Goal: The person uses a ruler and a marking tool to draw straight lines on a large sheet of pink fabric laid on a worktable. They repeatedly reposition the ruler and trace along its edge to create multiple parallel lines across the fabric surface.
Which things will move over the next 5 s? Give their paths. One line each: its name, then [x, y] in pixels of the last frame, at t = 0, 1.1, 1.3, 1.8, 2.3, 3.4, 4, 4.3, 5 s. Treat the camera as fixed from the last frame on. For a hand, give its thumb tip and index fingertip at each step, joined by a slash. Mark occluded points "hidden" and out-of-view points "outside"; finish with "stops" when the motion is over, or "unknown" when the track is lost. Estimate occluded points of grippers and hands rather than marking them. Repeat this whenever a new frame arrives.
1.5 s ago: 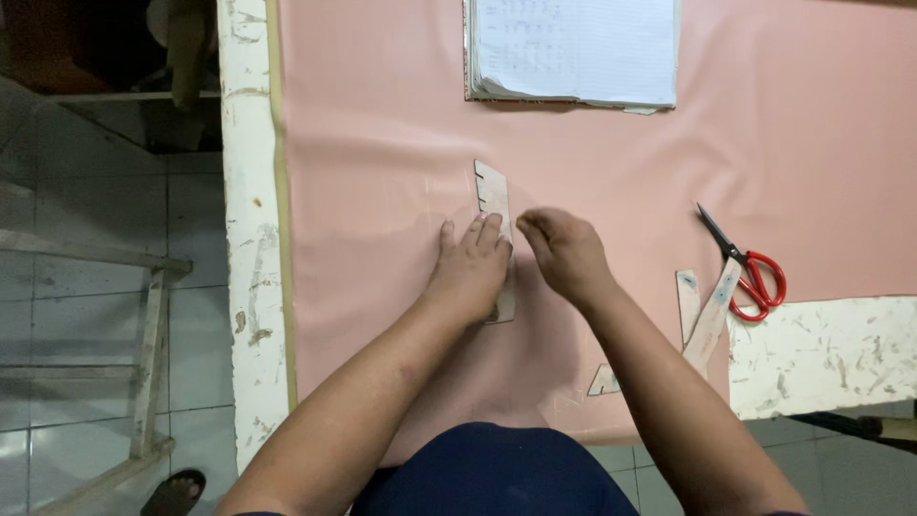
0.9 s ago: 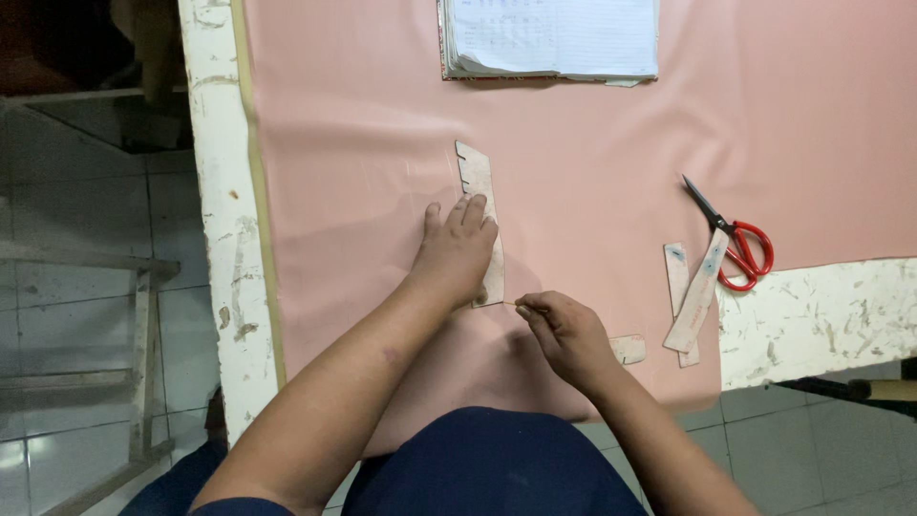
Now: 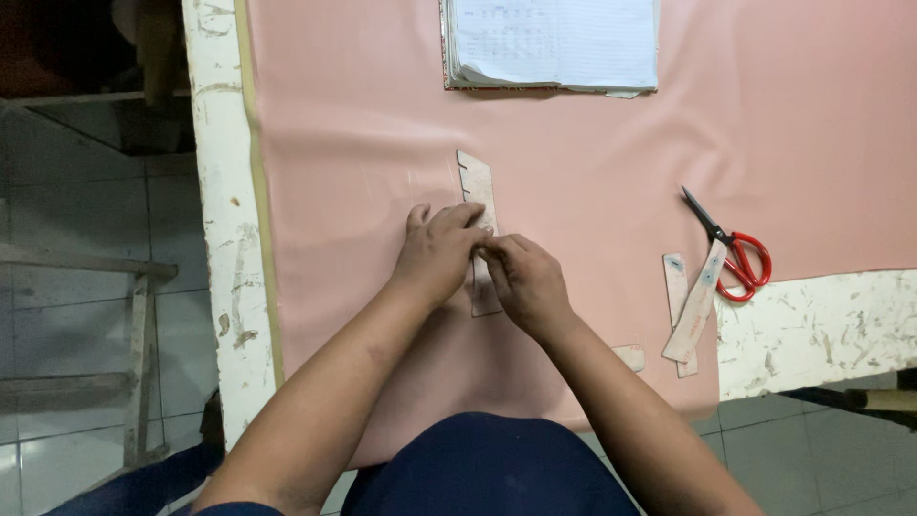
long notched cardboard ruler template: [480, 232] [515, 255] [490, 236] [495, 223] [506, 216] [508, 229] stops
thin marking tool: [480, 249] [542, 234] [536, 221] hidden hidden hidden hidden hidden hidden
left hand: [470, 244]/[487, 236] [442, 270]/[453, 239] [458, 280]/[460, 252] [464, 267]/[476, 243] [467, 255]/[472, 235] [472, 280]/[467, 252] [485, 297]/[475, 266] [526, 334]/[512, 303] [554, 343]/[534, 302]
right hand: [485, 255]/[486, 247] [524, 242]/[520, 233] [521, 236]/[522, 214] [511, 280]/[511, 235] [518, 272]/[521, 220] [500, 287]/[500, 232] [640, 254]/[645, 233] [784, 275]/[811, 266] [773, 269]/[790, 256]

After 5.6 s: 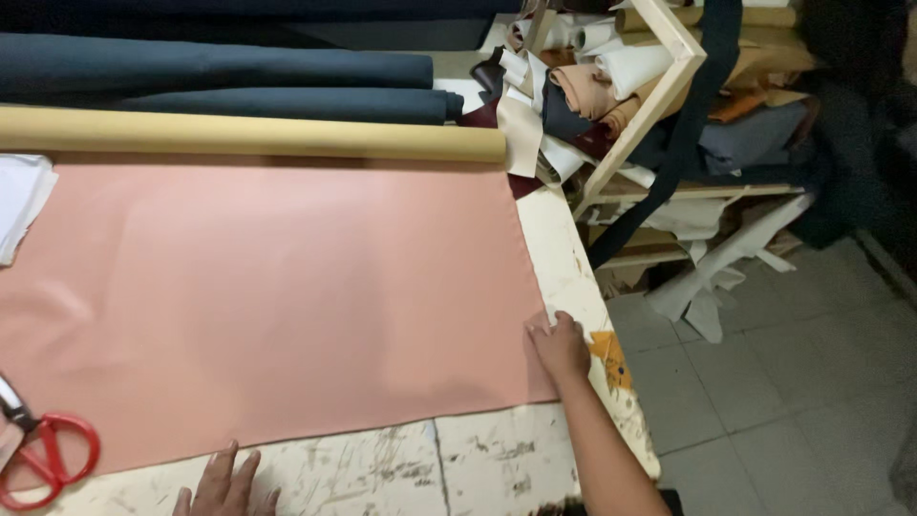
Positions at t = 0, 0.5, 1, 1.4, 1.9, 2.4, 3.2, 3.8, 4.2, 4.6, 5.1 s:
large pink fabric sheet: [229, 301] [229, 301] [229, 301] [209, 303] [210, 312] [202, 317] [200, 326] [199, 331] [206, 330] [205, 318] [220, 311]
yellow-backed fabric roll: [244, 136] [244, 136] [172, 133] [153, 130] [147, 132] [135, 143] [148, 148] [147, 148] [171, 146] [189, 144] [205, 133]
left hand: [286, 484]/[258, 435] [302, 466]/[269, 434] [327, 481]/[299, 444] [329, 483]/[304, 453] [335, 476]/[313, 443] [347, 470]/[330, 431] [373, 468]/[345, 423] [357, 459]/[334, 419] [362, 459]/[335, 417] [368, 452]/[366, 408] [381, 429]/[393, 404]
right hand: [528, 325]/[559, 312] [534, 308]/[548, 298] [472, 197]/[468, 162] [483, 185]/[480, 158] [487, 181]/[482, 169] [467, 192]/[479, 159] [473, 187]/[479, 152] [480, 174]/[478, 144] [498, 146]/[499, 138] [457, 159]/[459, 136] [462, 135]/[466, 120]

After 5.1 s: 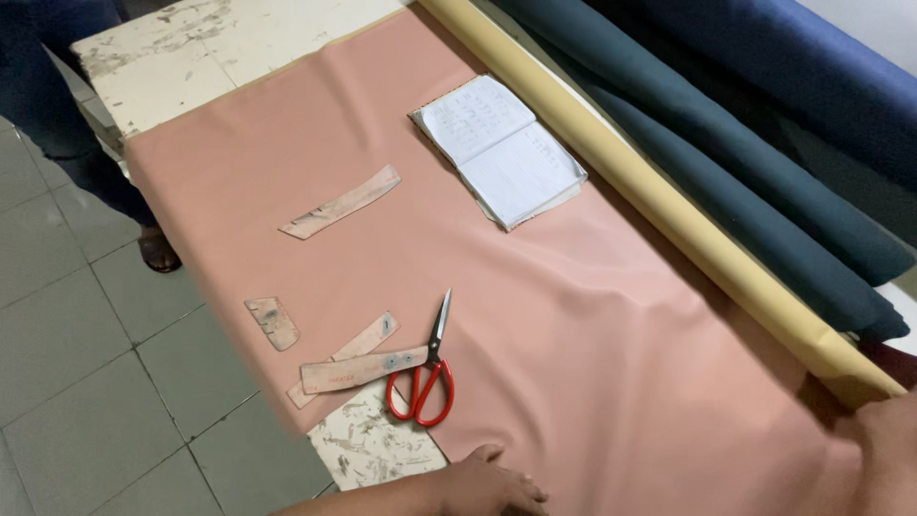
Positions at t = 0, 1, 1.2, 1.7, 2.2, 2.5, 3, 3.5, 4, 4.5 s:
long notched cardboard ruler template: [342, 205] [342, 205] [349, 202] [352, 203] [359, 208] [358, 208] [354, 202] [356, 204] stops
large pink fabric sheet: [523, 315] [495, 297] stops
yellow-backed fabric roll: [638, 179] [552, 128] stops
left hand: outside/[539, 510] [365, 376]/[374, 366] [350, 285]/[360, 277] [379, 257]/[406, 243] [376, 274]/[397, 267] [376, 283]/[407, 267] [375, 288]/[413, 262] [385, 270]/[422, 255] [370, 293]/[420, 258] [370, 294]/[419, 261]
right hand: [857, 392]/[880, 384] [400, 303]/[419, 278] [397, 294]/[422, 269] [393, 301]/[428, 276] [380, 314]/[421, 287] [384, 318]/[423, 297] [381, 312]/[416, 292] [398, 306]/[430, 289] stops

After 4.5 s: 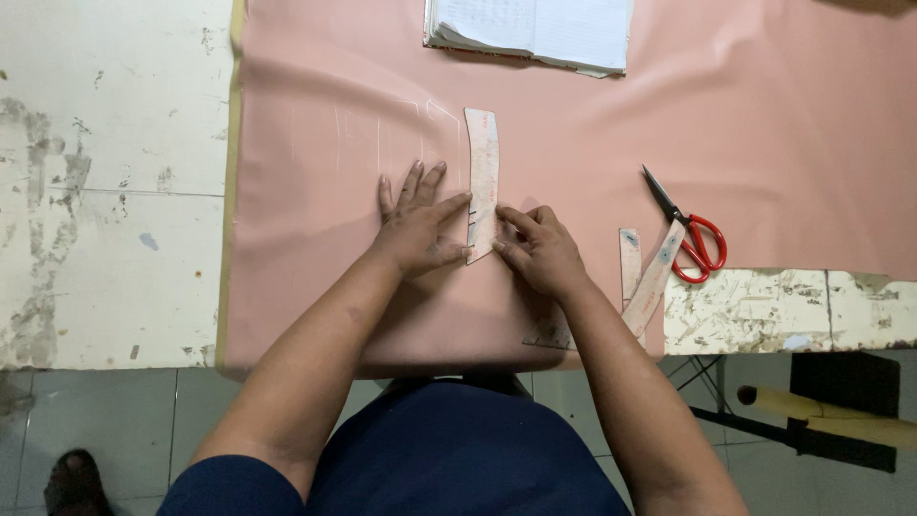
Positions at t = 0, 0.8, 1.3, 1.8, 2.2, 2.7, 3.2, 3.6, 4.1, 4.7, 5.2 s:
long notched cardboard ruler template: [483, 185] [481, 188] [483, 197] [484, 190] [487, 185] [486, 202] [484, 200] [483, 209] [481, 200] stops
thin marking tool: hidden hidden hidden [471, 231] [472, 230] [466, 148] [493, 142] [499, 174] [502, 261] [473, 276] [481, 255]
left hand: [467, 259]/[471, 194] [463, 261]/[466, 198] [477, 263]/[479, 234] [496, 289]/[493, 260] [499, 277]/[494, 257] [497, 252]/[493, 251] [488, 251]/[483, 229] [478, 252]/[485, 215] [478, 248]/[480, 206] [479, 243]/[481, 207] [477, 228]/[485, 208]
right hand: [498, 246]/[499, 208] [496, 248]/[496, 211] [509, 230]/[502, 211] [469, 214]/[474, 218] [469, 211]/[473, 213] [467, 131]/[471, 131] [497, 131]/[502, 131] [504, 176]/[507, 173] [507, 262]/[509, 257] [480, 280]/[482, 275] [487, 252]/[491, 247]

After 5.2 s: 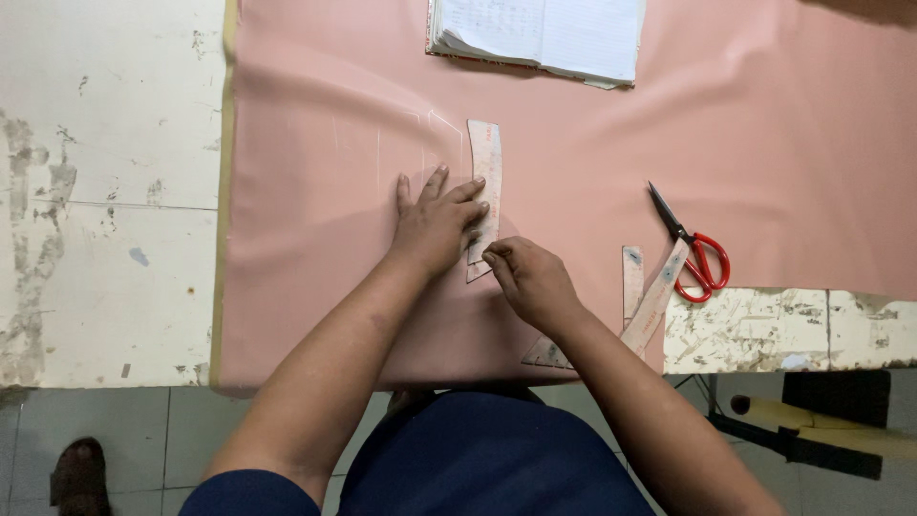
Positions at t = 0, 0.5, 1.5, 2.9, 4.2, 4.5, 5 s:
long notched cardboard ruler template: [486, 199] [489, 199] [477, 200] [507, 196] stops
thin marking tool: [480, 261] [481, 237] [522, 239] [534, 232] hidden hidden hidden
left hand: [476, 232]/[484, 210] [477, 220]/[487, 211] [463, 242]/[459, 216] [485, 221]/[496, 203] [486, 245]/[494, 206] [485, 226]/[497, 205] [490, 254]/[495, 208]
right hand: [486, 258]/[490, 253] [486, 234]/[490, 228] [514, 244]/[499, 243] [510, 237]/[524, 219] [510, 275]/[521, 216] stops

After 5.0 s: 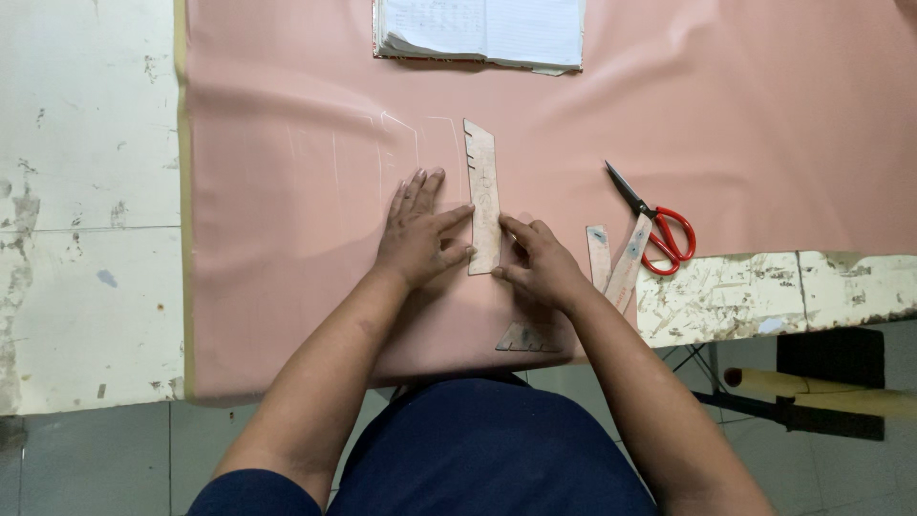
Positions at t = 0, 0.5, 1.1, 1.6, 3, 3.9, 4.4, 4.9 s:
long notched cardboard ruler template: [484, 198] [481, 200] [482, 205] [481, 209] [490, 217] stops
thin marking tool: hidden hidden hidden hidden [484, 184] [474, 156] [475, 154] [500, 158]
left hand: [471, 252]/[472, 207] [469, 255]/[469, 210] [468, 260]/[474, 228] [468, 264]/[474, 233] [501, 266]/[495, 254] [503, 259]/[498, 249] [502, 267]/[499, 261] [493, 271]/[495, 239]
right hand: [497, 274]/[502, 216] [501, 271]/[499, 217] [496, 278]/[498, 224] [497, 282]/[499, 228] [485, 178]/[488, 175] [479, 153]/[484, 150] [479, 148]/[483, 146] [504, 149]/[507, 148]

